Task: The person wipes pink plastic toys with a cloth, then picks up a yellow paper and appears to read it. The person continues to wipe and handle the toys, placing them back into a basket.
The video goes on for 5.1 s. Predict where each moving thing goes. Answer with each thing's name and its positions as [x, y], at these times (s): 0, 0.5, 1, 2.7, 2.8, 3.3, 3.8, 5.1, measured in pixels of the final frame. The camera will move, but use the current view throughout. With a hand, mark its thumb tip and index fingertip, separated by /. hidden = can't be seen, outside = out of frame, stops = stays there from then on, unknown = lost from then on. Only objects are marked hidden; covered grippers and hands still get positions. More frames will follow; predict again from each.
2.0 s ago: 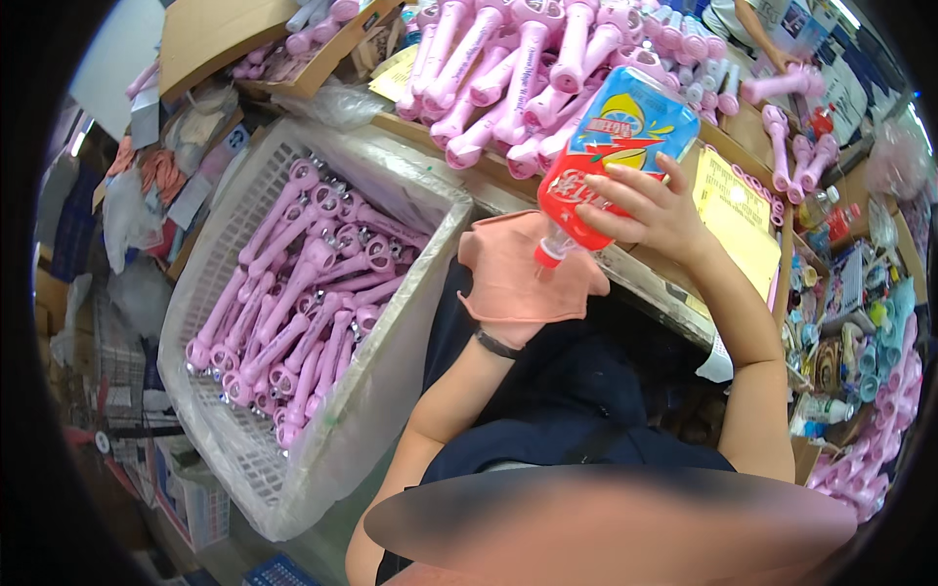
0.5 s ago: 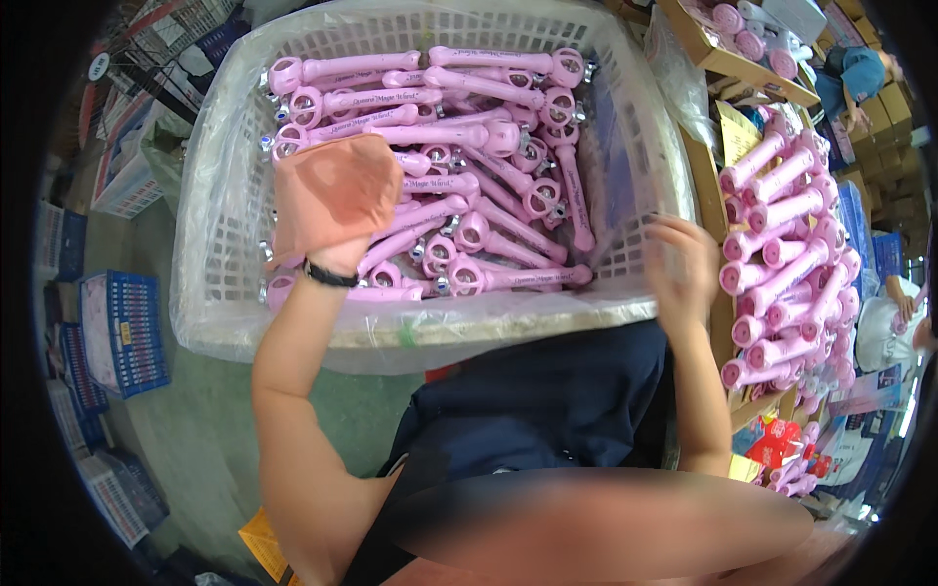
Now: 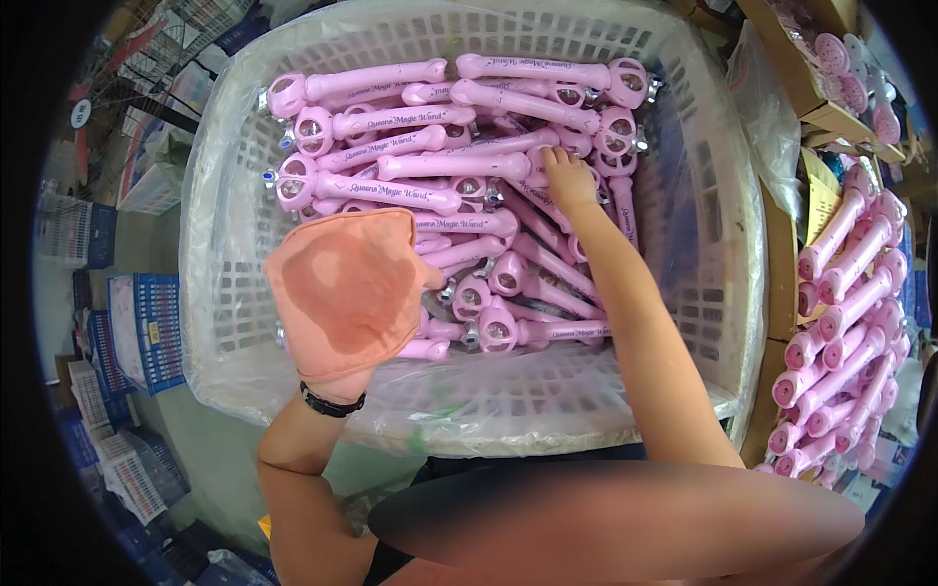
salmon-colored cloth: [349, 290] [430, 338] [542, 486] [625, 461] [627, 470] [604, 489] [605, 522] [584, 454]
pink toy magic wand: [476, 161] [451, 268] [603, 499] [666, 449] [682, 445] [724, 494] [736, 512] [648, 515]
left hand: [397, 263]/[385, 256] [462, 288]/[495, 302] [601, 474]/[675, 418] [668, 459]/[666, 453] [652, 466]/[652, 462] [626, 477]/[634, 479] [641, 516]/[639, 497] [647, 442]/[684, 421]
right hand: [551, 185]/[549, 149] [619, 267]/[613, 181] [586, 515]/[624, 481] [625, 513]/[611, 502] [627, 522]/[607, 504] [776, 482]/[794, 437] [781, 474]/[794, 430] [620, 497]/[685, 474]

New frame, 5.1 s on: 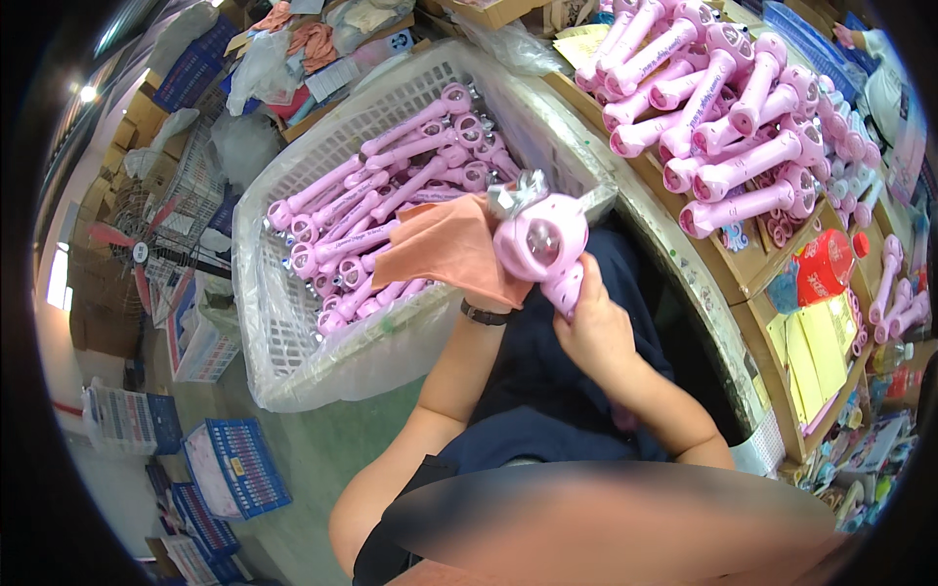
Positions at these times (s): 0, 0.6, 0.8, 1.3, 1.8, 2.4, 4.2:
salmon-colored cloth: [451, 249] [479, 266] [483, 264] [567, 233] [486, 261] [480, 255] [477, 245]
pink toy magic wand: [564, 289] [561, 283] [555, 285] [564, 312] [559, 297] [555, 297] [587, 280]
left hand: [486, 220]/[517, 202] [532, 228]/[527, 210] [509, 212]/[517, 198] [526, 239]/[569, 214] [494, 224]/[509, 206] [491, 212]/[529, 201] [520, 242]/[491, 200]
right hand: [562, 311]/[585, 248] [572, 301]/[586, 258] [563, 312]/[582, 264] [554, 340]/[543, 297] [544, 320]/[571, 297] [547, 329]/[559, 300] [575, 318]/[577, 288]

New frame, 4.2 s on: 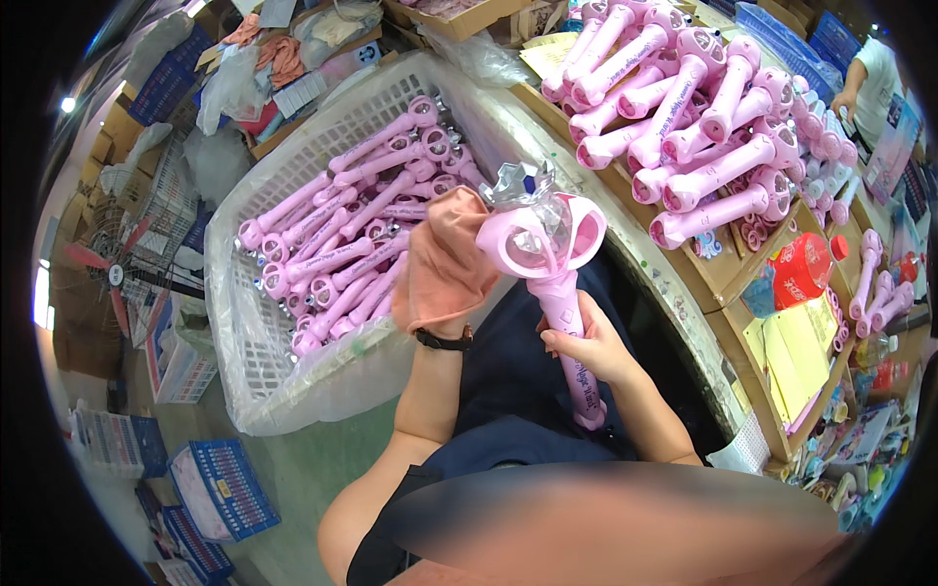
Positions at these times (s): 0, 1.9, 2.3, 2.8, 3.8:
salmon-colored cloth: [444, 264] [501, 286] [499, 290] [494, 277] [410, 216]
pink toy magic wand: [557, 296] [547, 293] [558, 285] [545, 283] [470, 232]
left hand: [488, 259]/[457, 217] [535, 258]/[531, 236] [546, 271]/[539, 245] [545, 252]/[531, 243] [385, 169]/[396, 171]
right hand: [545, 336]/[546, 305] [554, 298]/[543, 312] [558, 294]/[547, 305] [528, 331]/[542, 309] [602, 337]/[560, 321]

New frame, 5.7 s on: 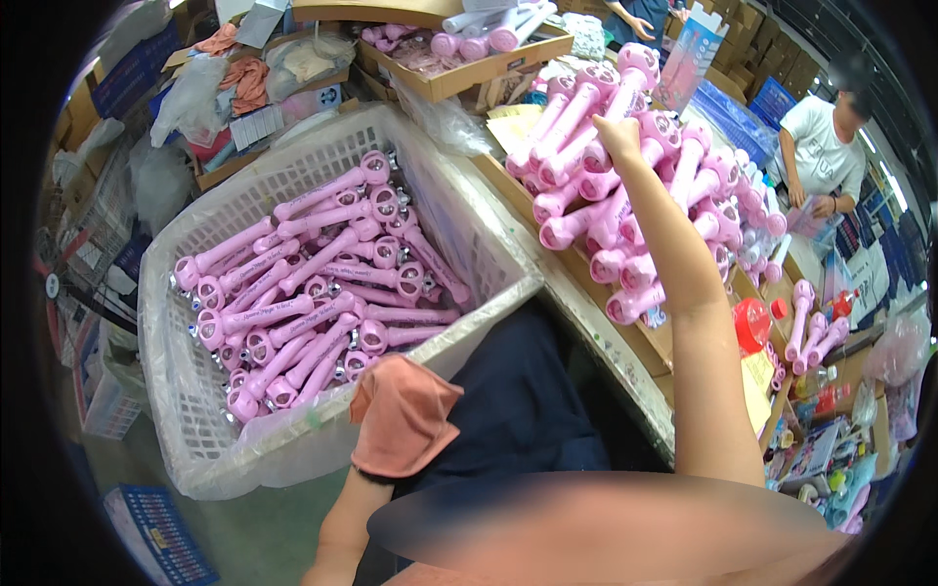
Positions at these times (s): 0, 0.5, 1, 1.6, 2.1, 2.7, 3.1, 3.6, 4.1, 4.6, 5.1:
salmon-colored cloth: [403, 415] [287, 351] [260, 345] [260, 349] [356, 342] [383, 388] [398, 386] [401, 364] [450, 365] [442, 358] [503, 412]
pink toy magic wand: [620, 105] [594, 107] [594, 107] [594, 107] [594, 107] [594, 107] [594, 107] [594, 107] [594, 107] [594, 107] hidden
pink toy magic wand: [369, 274] [369, 274] [367, 272] [374, 283] [323, 328] [388, 388] [422, 383] [447, 333] [448, 322] [464, 339] [546, 342]
left hand: [457, 425]/[448, 395] [292, 345]/[281, 318] [294, 341]/[280, 309] [290, 367]/[286, 334] [404, 341]/[394, 321] [362, 358]/[361, 361] [378, 343]/[445, 363] [418, 303]/[421, 297] [480, 323]/[503, 333] [452, 313]/[482, 325] [539, 392]/[544, 383]
right hand: [590, 117]/[609, 120] [567, 101]/[616, 96] [414, 288]/[402, 274] [397, 303]/[414, 299] [399, 294]/[360, 267] [571, 512]/[559, 507] unknown

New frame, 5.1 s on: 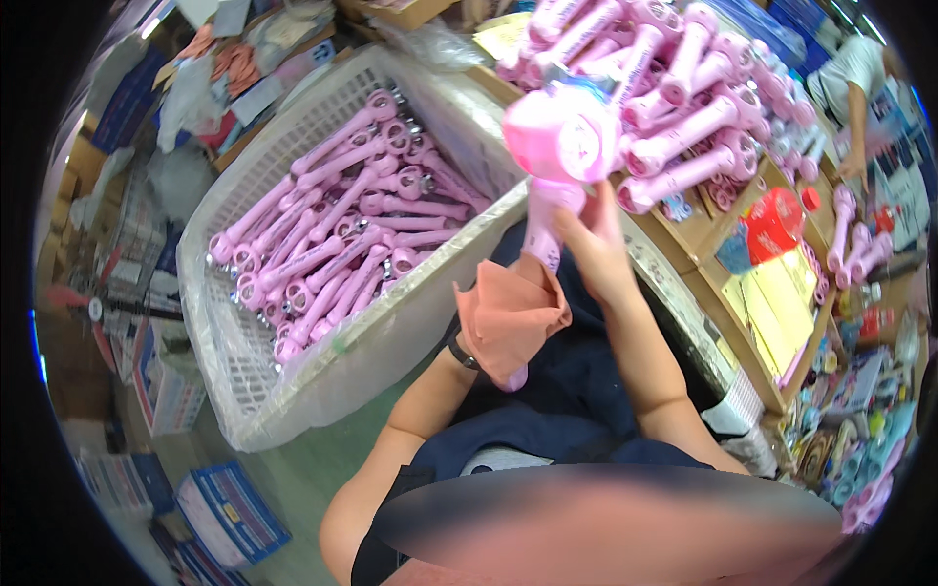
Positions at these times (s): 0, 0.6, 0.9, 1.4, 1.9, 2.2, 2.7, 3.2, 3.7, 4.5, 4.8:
salmon-colored cloth: [510, 315] [524, 367] [523, 356] [507, 327] [479, 321] [525, 364] [430, 262] [429, 297] [441, 285] [451, 305] [447, 292]
pink toy magic wand: [544, 234] [584, 209] [576, 199] [580, 207] [589, 201] [592, 212] [517, 301] [516, 293] [521, 302] [525, 301] [535, 320]
left hand: [546, 290]/[552, 281] [476, 354]/[576, 360] [562, 341]/[564, 333] [516, 288]/[554, 324] [537, 305]/[532, 315] [571, 336]/[571, 310] [503, 245]/[479, 216] [533, 261]/[500, 225] [446, 223]/[496, 213] [459, 240]/[498, 232] [511, 266]/[530, 233]
right hand: [560, 212]/[570, 171] [642, 137]/[567, 133] [562, 186]/[550, 176] [571, 186]/[564, 174] [566, 184]/[576, 173] [588, 207]/[560, 167] [518, 329]/[527, 300] unknown

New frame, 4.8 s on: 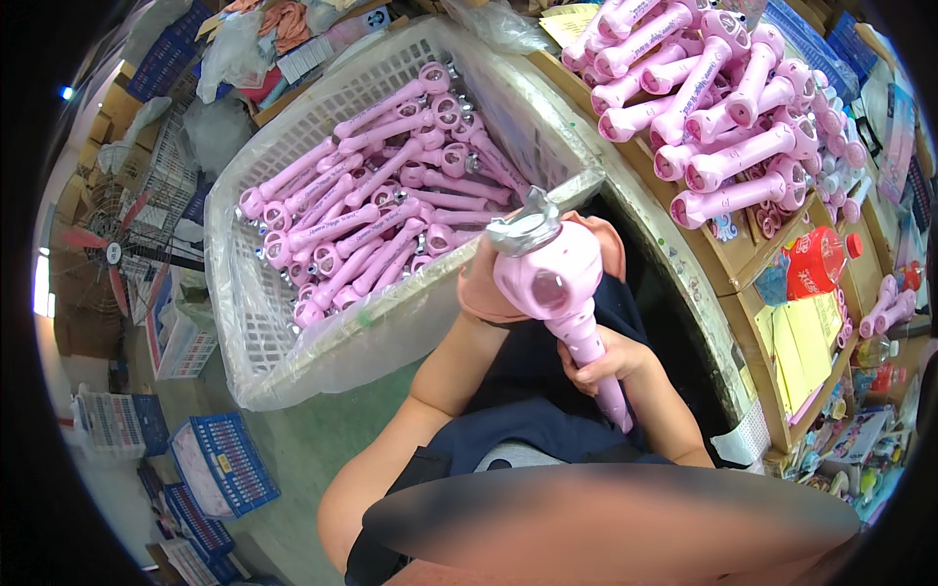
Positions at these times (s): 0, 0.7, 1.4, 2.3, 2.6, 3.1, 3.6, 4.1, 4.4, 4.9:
salmon-colored cloth: [491, 281] [498, 284] [435, 228] [450, 234] [477, 256] [504, 273] [528, 203] [635, 345] [637, 336] [647, 348]
pink toy magic wand: [575, 322] [566, 306] [483, 233] [499, 230] [511, 237] [525, 238] [513, 213] [602, 351] [615, 368] [625, 369]
small piece of clear tape: hidden hidden hidden hidden hidden hidden hidden [717, 380] [739, 354] [730, 318]
left hand: [562, 264]/[584, 233] [535, 227]/[581, 231] [409, 172]/[424, 151] [380, 166]/[493, 168] [448, 190]/[531, 213] [504, 205]/[550, 212] [506, 126]/[543, 129] [671, 279]/[679, 296] [684, 308]/[681, 317] [686, 293]/[699, 311]
right hand: [574, 378]/[564, 362] [579, 351]/[560, 348] [570, 354]/[577, 307] [544, 362]/[557, 321] [548, 368]/[538, 342] [534, 381]/[553, 337] [655, 355]/[660, 347] [720, 395]/[730, 385] [739, 366]/[748, 355] [735, 338]/[736, 326]

